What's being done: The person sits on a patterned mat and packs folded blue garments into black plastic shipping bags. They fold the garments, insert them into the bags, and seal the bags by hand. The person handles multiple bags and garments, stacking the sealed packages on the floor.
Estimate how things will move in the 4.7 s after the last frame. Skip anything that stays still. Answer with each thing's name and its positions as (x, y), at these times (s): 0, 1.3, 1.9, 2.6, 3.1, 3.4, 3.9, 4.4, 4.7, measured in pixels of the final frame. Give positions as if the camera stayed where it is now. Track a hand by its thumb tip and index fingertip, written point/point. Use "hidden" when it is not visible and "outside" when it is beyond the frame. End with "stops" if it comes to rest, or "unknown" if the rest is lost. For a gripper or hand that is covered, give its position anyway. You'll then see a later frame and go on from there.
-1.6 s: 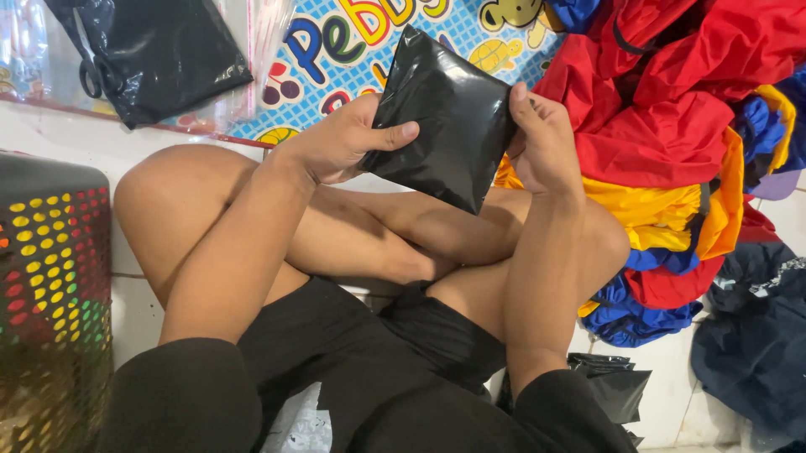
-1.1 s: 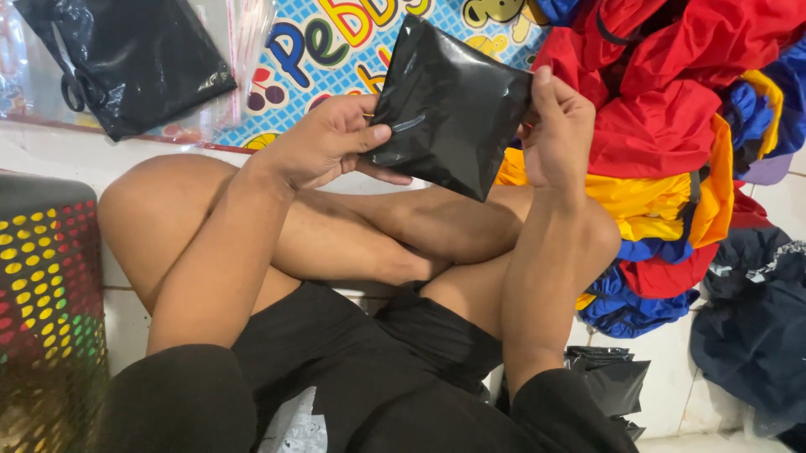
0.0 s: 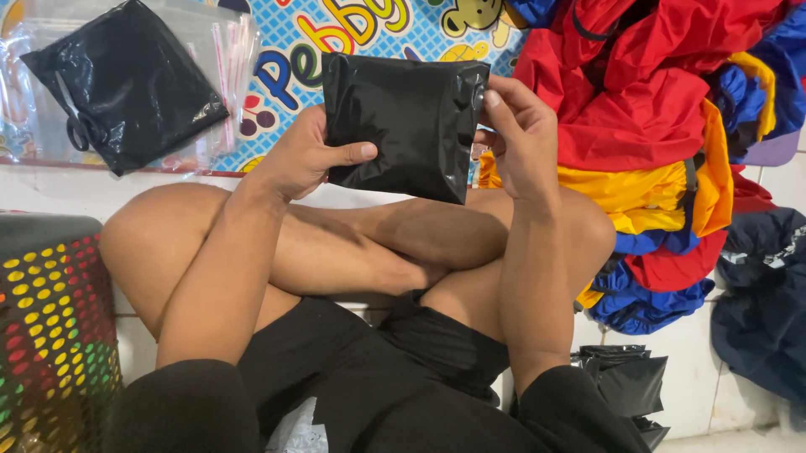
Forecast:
filled black plastic shipping bag: (403, 126) (380, 101) (381, 98) (405, 119) (383, 111) (354, 109) (359, 94) (356, 80) (354, 76)
left hand: (369, 154)/(374, 127) (359, 136)/(354, 111) (357, 139)/(355, 106) (361, 147)/(365, 132) (345, 112)/(351, 98) (319, 77)/(314, 62) (332, 94)/(303, 59) (335, 89)/(303, 44) (329, 81)/(329, 77)
right hand: (490, 99)/(479, 82) (454, 112)/(454, 117) (442, 105)/(448, 106) (481, 84)/(467, 95) (437, 139)/(436, 112) (416, 167)/(405, 154) (415, 169)/(407, 135) (442, 122)/(441, 114) (433, 127)/(437, 122)

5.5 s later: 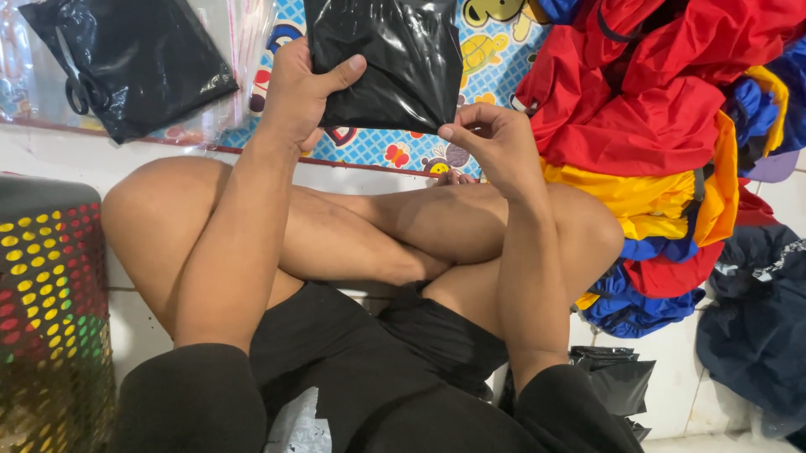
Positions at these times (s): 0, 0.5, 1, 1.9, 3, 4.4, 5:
filled black plastic shipping bag: (384, 60) (411, 93) (413, 97) (430, 93) (402, 108) (415, 101) (409, 107)
left hand: (359, 65)/(353, 52) (383, 103)/(383, 79) (382, 100)/(390, 76) (392, 78)/(407, 70) (377, 60)/(369, 73) (370, 104)/(359, 118) (375, 98)/(381, 80)
right hand: (444, 132)/(453, 135) (479, 82)/(473, 89) (477, 69)/(488, 63) (496, 65)/(487, 88) (463, 69)/(455, 90) (477, 67)/(466, 77) (467, 69)/(461, 83)

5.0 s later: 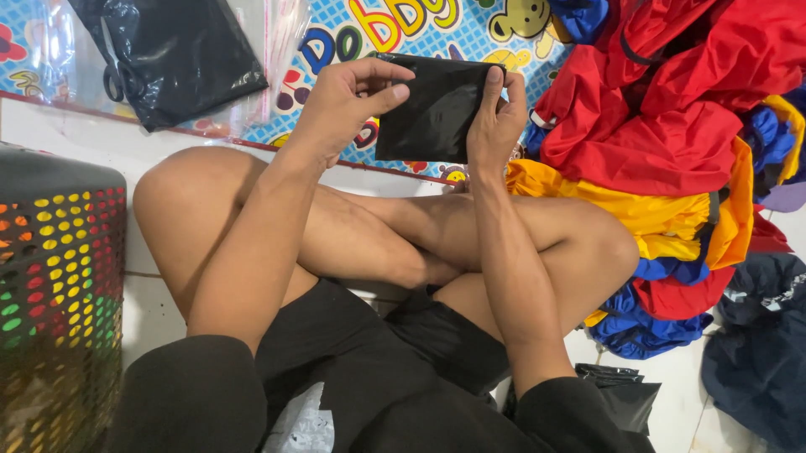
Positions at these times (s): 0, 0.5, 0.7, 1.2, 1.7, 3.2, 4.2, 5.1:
filled black plastic shipping bag: (435, 108) (428, 102) (427, 98) (427, 71) (410, 91) (398, 91) stops
left hand: (405, 97)/(411, 80) (383, 51)/(376, 51) (391, 54)/(361, 16) (385, 40)/(377, 15) (374, 41)/(366, 37) (373, 58)/(355, 33) (370, 64)/(363, 34) (372, 55)/(361, 45)
right hand: (493, 75)/(485, 89) (487, 82)/(480, 87) (487, 76)/(472, 80) (499, 78)/(493, 72) (462, 56)/(457, 64) (440, 58)/(455, 61) (435, 60)/(449, 60) (437, 56)/(441, 57)

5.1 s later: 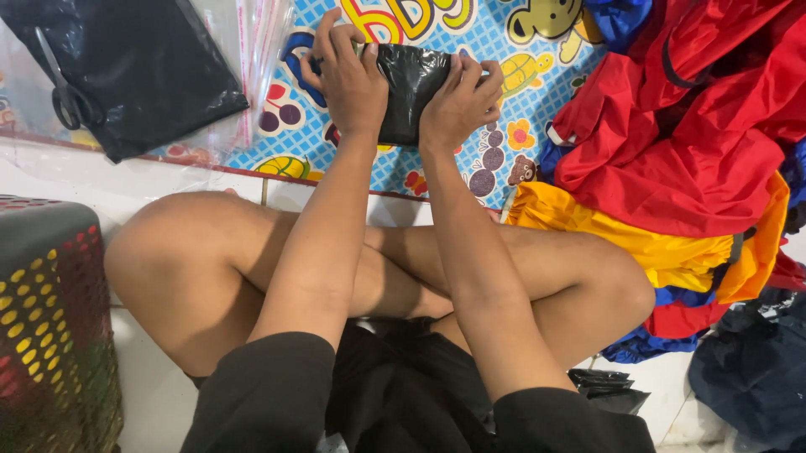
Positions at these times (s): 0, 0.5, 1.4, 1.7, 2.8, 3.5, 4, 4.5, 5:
left hand: (372, 48)/(360, 40) (408, 62)/(423, 48) (429, 80)/(438, 35) (428, 79)/(437, 32) (428, 78)/(436, 36) (427, 82)/(434, 39) (437, 125)/(434, 41) (437, 139)/(448, 54) (441, 156)/(447, 48)
right hand: (454, 59)/(458, 58) (457, 59)/(461, 53) (472, 46)/(463, 65) (466, 138)/(460, 139) (456, 126)/(456, 128) (465, 58)/(461, 79) (463, 61)/(472, 71) (481, 61)/(477, 77) (458, 147)/(460, 149)

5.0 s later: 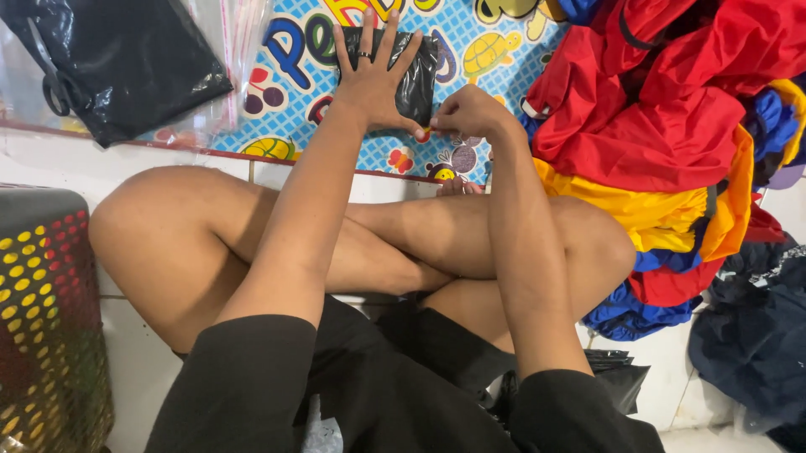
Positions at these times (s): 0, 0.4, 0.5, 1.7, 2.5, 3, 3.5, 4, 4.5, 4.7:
left hand: (420, 135)/(418, 33) (416, 84)/(412, 35) (411, 87)/(413, 34) (423, 117)/(420, 31) (411, 121)/(419, 35) (405, 119)/(417, 35) (408, 124)/(420, 36) (386, 64)/(361, 15) (387, 66)/(354, 12) (380, 62)/(351, 12)
right hand: (436, 126)/(439, 128) (439, 118)/(436, 113) (437, 113)/(434, 115) (442, 127)/(440, 120) (434, 63)/(453, 56) (428, 69)/(435, 41) (419, 84)/(427, 48) stops

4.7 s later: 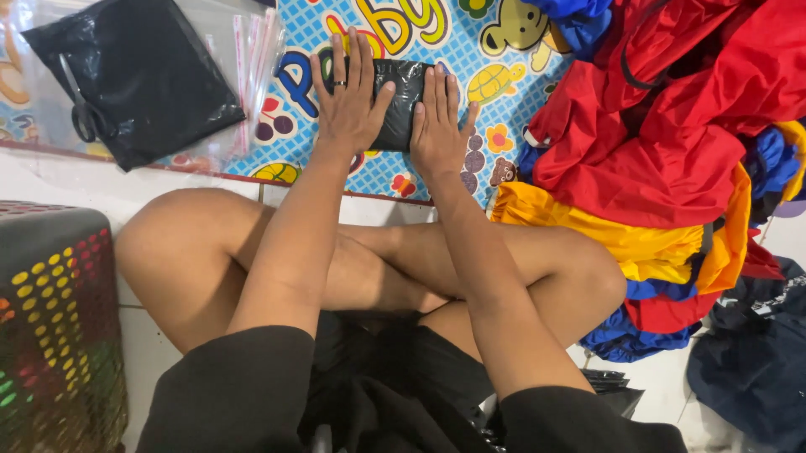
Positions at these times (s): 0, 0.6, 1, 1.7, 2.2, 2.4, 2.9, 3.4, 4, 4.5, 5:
filled black plastic shipping bag: (390, 104) (402, 104) (393, 102) (472, 124) (445, 170) (442, 169) (454, 208) (450, 222) (396, 138) (398, 142) (394, 136)
left hand: (388, 86)/(361, 38) (408, 75)/(411, 47) (402, 65)/(400, 45) (430, 161)/(445, 183) (345, 132)/(430, 132) (421, 165)/(425, 155) (427, 212)/(420, 208) (430, 229)/(430, 215) (354, 131)/(380, 123) (346, 134)/(389, 126) (349, 138)/(385, 132)
right hand: (421, 107)/(432, 72) (429, 106)/(441, 71) (435, 98)/(439, 61) (515, 122)/(479, 111) (472, 180)/(499, 147) (464, 191)/(494, 152) (530, 192)/(536, 192) (493, 209)/(499, 208) (547, 177)/(538, 180) (501, 174)/(500, 175) (460, 184)/(450, 186)

